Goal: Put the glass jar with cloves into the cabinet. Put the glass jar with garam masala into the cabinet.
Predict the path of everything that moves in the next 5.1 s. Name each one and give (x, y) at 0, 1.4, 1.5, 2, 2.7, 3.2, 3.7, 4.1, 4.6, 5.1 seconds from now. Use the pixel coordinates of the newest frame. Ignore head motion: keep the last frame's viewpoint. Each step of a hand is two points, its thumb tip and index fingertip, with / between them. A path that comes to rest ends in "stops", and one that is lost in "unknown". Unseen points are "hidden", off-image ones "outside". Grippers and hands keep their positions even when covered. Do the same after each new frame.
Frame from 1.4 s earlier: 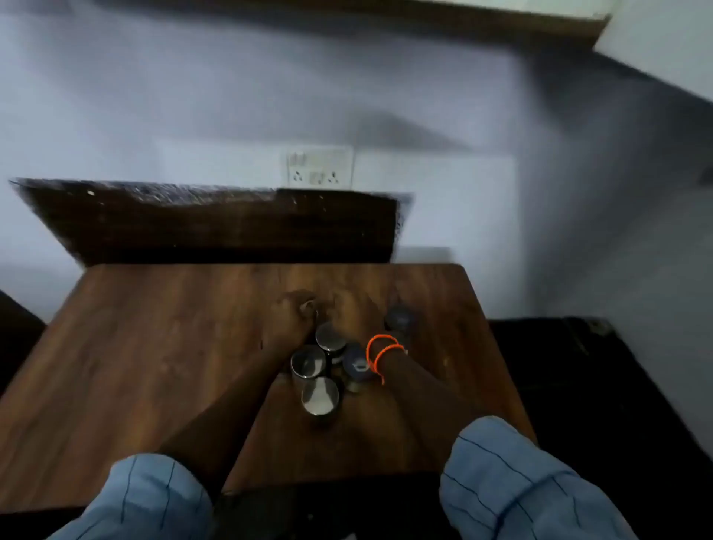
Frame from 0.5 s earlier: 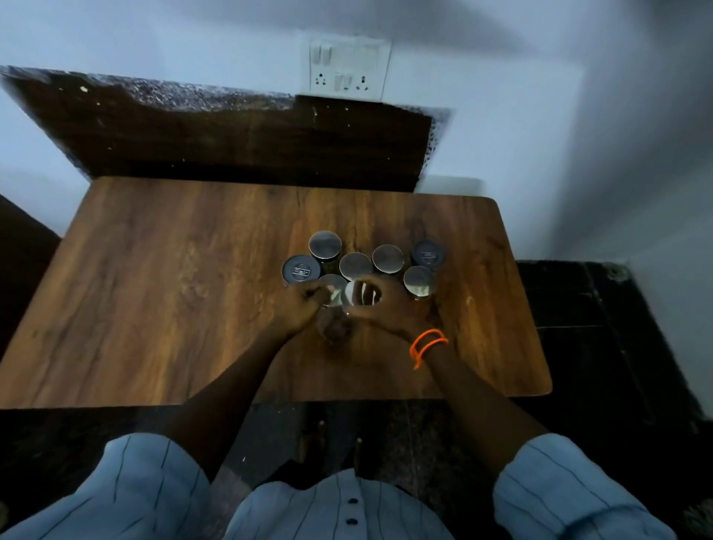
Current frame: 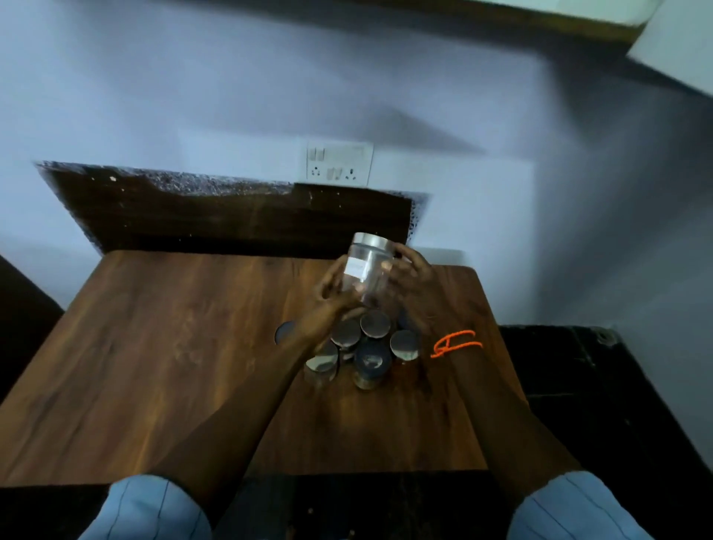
cloves jar with steel lid: (367, 267) (551, 9) outside outside outside stops
garam masala jar with grey lid: (371, 364) (371, 364) (371, 364) (371, 364) (371, 364) (371, 364) (368, 362) (366, 358) (393, 286) (435, 139)
left hand: (361, 290)/(351, 264) (532, 28)/(497, 2) (537, 29)/outside outside (599, 21)/(563, 1) (419, 238)/(411, 220) (351, 326)/(352, 324) (341, 328)/(343, 330) (375, 269)/(388, 287) (424, 154)/(411, 124)
right hand: (377, 274)/(382, 253) outside outside outside (619, 37)/(642, 2) (460, 232)/(454, 219) (360, 374)/(376, 348) (360, 366)/(373, 340) (419, 281)/(413, 261) (448, 139)/(457, 121)

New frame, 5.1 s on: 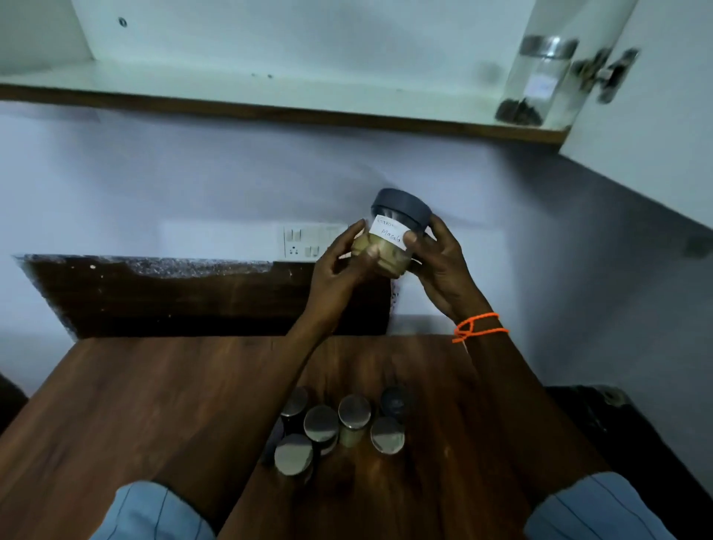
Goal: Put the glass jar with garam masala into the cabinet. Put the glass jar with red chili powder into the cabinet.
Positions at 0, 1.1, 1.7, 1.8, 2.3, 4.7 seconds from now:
garam masala jar with grey lid: (391, 233) (418, 78) (481, 44) (484, 60) (491, 71) (485, 78)
red chili powder jar with steel lid: (387, 438) hidden hidden hidden hidden (381, 230)
left hand: (377, 253)/(364, 224) (390, 151)/(366, 84) (477, 79)/(458, 71) (488, 96)/(459, 94) (497, 108)/(463, 109) (365, 248)/(368, 238)
right hand: (399, 237)/(410, 216) (437, 131)/(469, 19) (488, 78)/(505, 46) (494, 92)/(505, 68) (508, 111)/(503, 101) (385, 267)/(406, 211)

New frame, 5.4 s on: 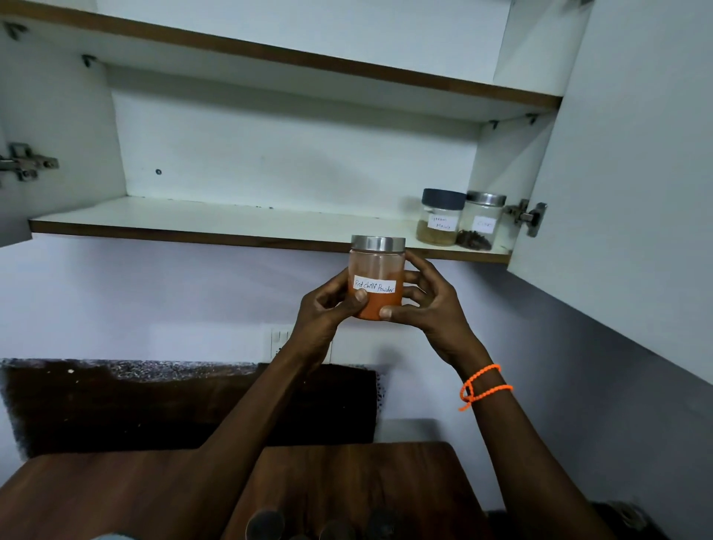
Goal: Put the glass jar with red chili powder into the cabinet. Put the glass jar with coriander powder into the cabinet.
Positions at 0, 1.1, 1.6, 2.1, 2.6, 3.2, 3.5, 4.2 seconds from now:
red chili powder jar with steel lid: (375, 277) (396, 215) (401, 211) stops
coriander powder jar with grey lid: (382, 523) (382, 523) (382, 523) (380, 530) (376, 527) (372, 454) (360, 377) (365, 240)
left hand: (366, 288)/(359, 268) (402, 224)/(384, 223) (398, 284)/(383, 255) (353, 505)/(350, 497) (340, 529)/(340, 525) (349, 448)/(363, 458) (358, 394)/(350, 375) (370, 258)/(333, 225)
right hand: (381, 313)/(402, 253) (404, 242)/(408, 230) (412, 308)/(414, 289) (396, 516)/(395, 523) outside/(386, 514) (387, 437)/(380, 434) (373, 378)/(383, 359) (382, 264)/(392, 233)

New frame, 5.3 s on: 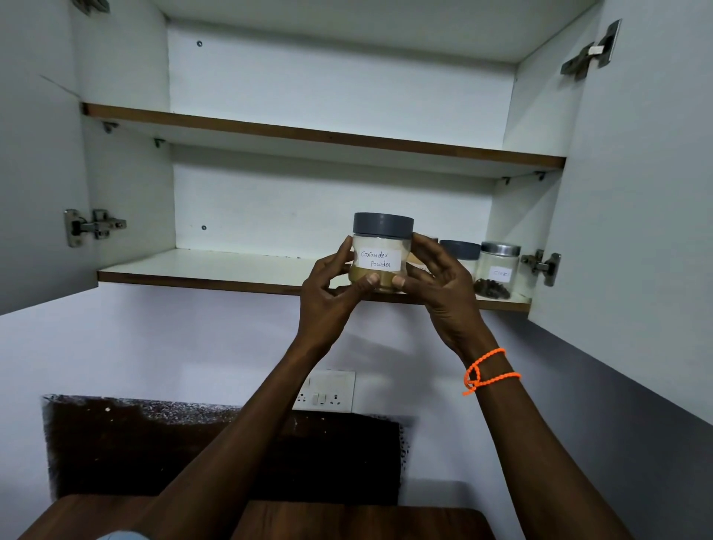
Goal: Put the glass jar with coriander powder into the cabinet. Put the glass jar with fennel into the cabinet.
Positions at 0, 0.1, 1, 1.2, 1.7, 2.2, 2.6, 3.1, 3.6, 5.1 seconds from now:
fennel jar with steel lid: outside outside outside outside outside outside outside (352, 502) (349, 401) (340, 250)
left hand: (368, 276)/(345, 237) (367, 277)/(345, 239) (382, 279)/(367, 267) (377, 278)/(364, 272) (345, 436)/(346, 423) outside outside (333, 495)/(359, 507) (353, 418)/(337, 395) (321, 285)/(308, 241)
right hand: (396, 283)/(413, 239) (392, 282)/(411, 239) (388, 279)/(392, 271) (388, 285)/(388, 275) (379, 429)/(378, 414) outside outside (369, 479)/(363, 465) (358, 420)/(369, 381) (355, 284)/(371, 232)

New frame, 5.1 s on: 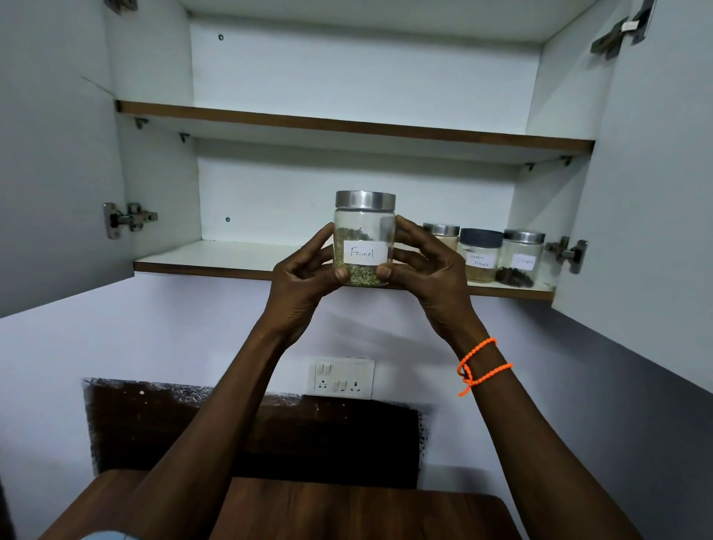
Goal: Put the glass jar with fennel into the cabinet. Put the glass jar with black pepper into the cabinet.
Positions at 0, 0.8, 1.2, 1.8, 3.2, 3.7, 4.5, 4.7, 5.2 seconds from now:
black pepper jar with steel lid: outside outside outside outside (348, 424) (340, 330) (319, 267) (315, 268) (312, 242)
left hand: (347, 273)/(333, 230) (362, 264)/(343, 256) (353, 291)/(334, 266) outside (341, 435)/(347, 429) (335, 348)/(335, 317) (306, 292)/(311, 265) (304, 291)/(309, 265) (322, 259)/(300, 238)
right hand: (380, 271)/(396, 220) (370, 266)/(371, 254) (369, 308)/(371, 290) outside (356, 406)/(355, 405) (349, 356)/(366, 294) (327, 293)/(354, 215) (322, 292)/(350, 217) (322, 257)/(331, 245)

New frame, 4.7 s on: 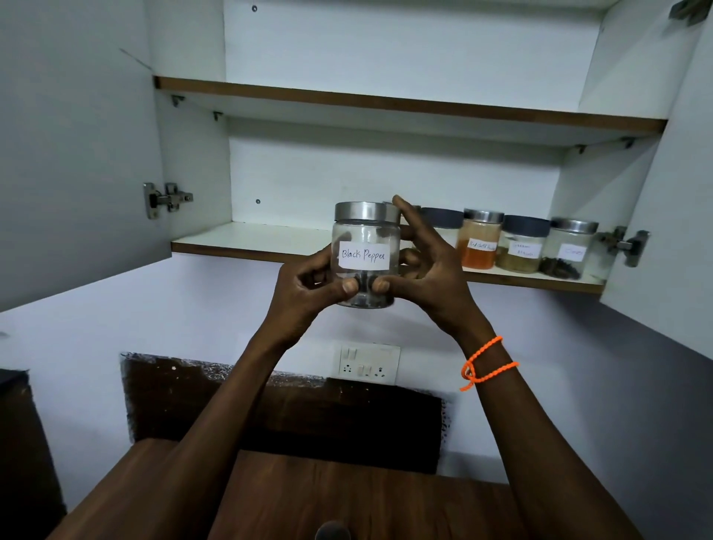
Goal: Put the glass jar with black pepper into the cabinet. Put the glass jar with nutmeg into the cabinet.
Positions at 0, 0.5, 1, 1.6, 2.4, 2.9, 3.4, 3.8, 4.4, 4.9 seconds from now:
black pepper jar with steel lid: (364, 255) (351, 226) (358, 229) stops
brown spice jar with steel lid: outside outside outside outside outside outside (317, 417) (310, 324) (316, 276) (307, 254)
left hand: (352, 279)/(354, 251) (362, 245)/(337, 222) (352, 246)/(331, 231) (325, 391)/(315, 370) outside outside (329, 448)/(320, 416) (318, 355)/(310, 320) (321, 308)/(314, 277) (313, 283)/(307, 247)
right hand: (372, 280)/(400, 201) (360, 243)/(369, 230) (365, 260)/(360, 254) (360, 384)/(360, 373) outside outside/(345, 530) (336, 430)/(343, 389) (325, 357)/(338, 295) (332, 314)/(347, 244) (323, 290)/(340, 232)

